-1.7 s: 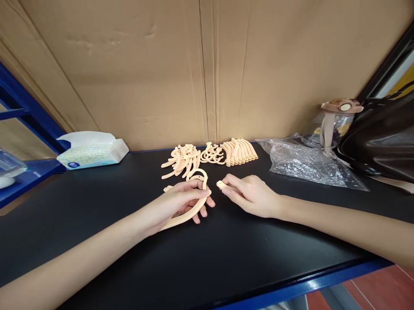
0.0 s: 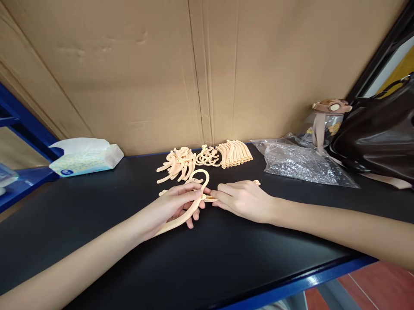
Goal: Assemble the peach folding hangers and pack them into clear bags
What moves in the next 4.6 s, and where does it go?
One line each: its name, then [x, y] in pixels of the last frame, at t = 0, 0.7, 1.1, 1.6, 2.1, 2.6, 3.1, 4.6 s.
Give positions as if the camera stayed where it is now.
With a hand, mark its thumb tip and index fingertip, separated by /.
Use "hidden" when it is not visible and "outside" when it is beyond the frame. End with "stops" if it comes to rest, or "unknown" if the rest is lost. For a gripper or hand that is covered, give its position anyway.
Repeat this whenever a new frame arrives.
peach hanger arm with hook: [190, 213] [187, 214] [187, 215] [188, 217] [186, 219] [191, 212] [200, 204] [199, 205]
peach hanger arm: [215, 199] [216, 199] [215, 199] [215, 202] [213, 205] [212, 205] [215, 207] [223, 194]
left hand: [207, 191]/[211, 192] [206, 192]/[211, 195] [206, 192]/[211, 196] [208, 197]/[209, 202] [209, 198]/[202, 204] [209, 195]/[202, 205] [210, 214]/[198, 215] [202, 208]/[199, 210]
right hand: [214, 203]/[215, 196] [214, 204]/[220, 199] [214, 205]/[218, 199] [213, 209]/[218, 201] [211, 210]/[218, 204] [211, 212]/[219, 207] [212, 212]/[224, 210] [211, 218]/[221, 214]

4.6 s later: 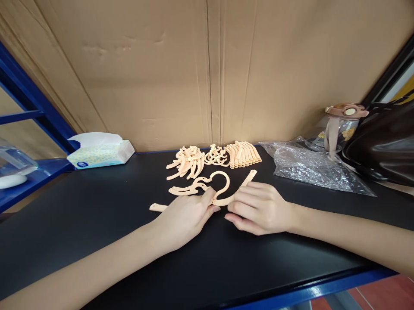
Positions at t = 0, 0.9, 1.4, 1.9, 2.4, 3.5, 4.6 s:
peach hanger arm with hook: [212, 201] [213, 202] [214, 205] [224, 211] [234, 204] [236, 194] [226, 192]
peach hanger arm: [238, 192] [235, 180] [229, 179] [231, 172] [232, 173] [234, 176] [237, 176]
small peach hanger clip: [187, 193] [187, 193] [187, 193] [187, 193] [187, 193] [187, 193] [203, 187]
left hand: [216, 204]/[212, 206] [216, 206]/[210, 210] [218, 210]/[211, 211] [219, 216]/[215, 212] [216, 210]/[215, 211] [215, 206]/[220, 190] [199, 185]/[199, 187]
right hand: [227, 214]/[235, 212] [227, 205]/[226, 202] [226, 204]/[223, 197] [236, 186]/[236, 189] [249, 179]/[241, 184] [246, 178]/[242, 181] [230, 194]/[233, 196]

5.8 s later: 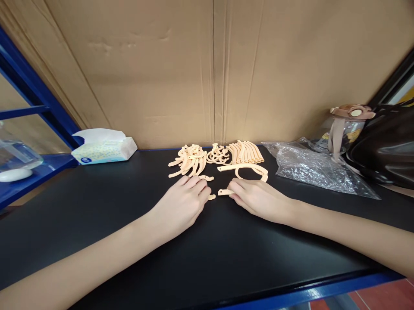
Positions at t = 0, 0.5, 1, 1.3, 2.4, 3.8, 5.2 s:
peach hanger arm with hook: [228, 192] [227, 192] [227, 192] [229, 192] [227, 197] stops
small peach hanger clip: [210, 197] [212, 198] [208, 195] [207, 186] [211, 194] [211, 198] [213, 202]
left hand: [204, 197]/[205, 197] [209, 197]/[206, 203] [212, 196]/[203, 202] [210, 191]/[203, 197] [219, 204]/[206, 203] stops
right hand: [232, 193]/[235, 197] [231, 194]/[235, 198] [231, 194]/[236, 198] [231, 194]/[236, 197] [230, 201]/[226, 199] [230, 203]/[220, 194] [230, 203]/[221, 198]

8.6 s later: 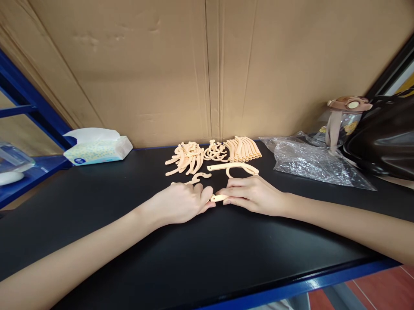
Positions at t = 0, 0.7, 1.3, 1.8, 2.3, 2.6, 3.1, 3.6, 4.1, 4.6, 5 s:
peach hanger arm with hook: [223, 197] [223, 199] [223, 200] [223, 200] [223, 200] [224, 198] [228, 197] [230, 195] [231, 192] [229, 192] [226, 194]
peach hanger arm: [233, 164] [233, 165] [233, 167] [232, 167] [227, 170] [224, 172] [221, 176] [222, 164] [223, 162] [222, 161] [216, 169]
left hand: [213, 202]/[199, 201] [211, 204]/[200, 202] [210, 209]/[200, 206] stops
right hand: [227, 202]/[217, 196] [227, 202]/[217, 196] [227, 204]/[217, 199] [227, 204]/[218, 200] [224, 208]/[218, 200] [227, 202]/[222, 195] [229, 179]/[225, 182] [230, 167]/[224, 174] [232, 163]/[225, 172] [230, 163]/[224, 172] [228, 167]/[224, 177]

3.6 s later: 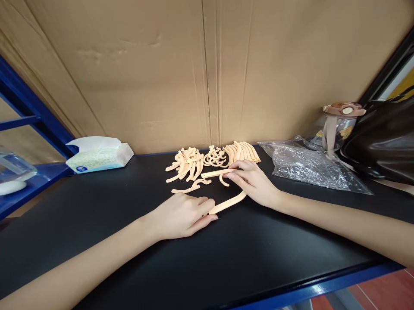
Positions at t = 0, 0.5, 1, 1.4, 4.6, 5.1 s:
peach hanger arm: [222, 172] [223, 170] [221, 170] [216, 178] [226, 182] [227, 182]

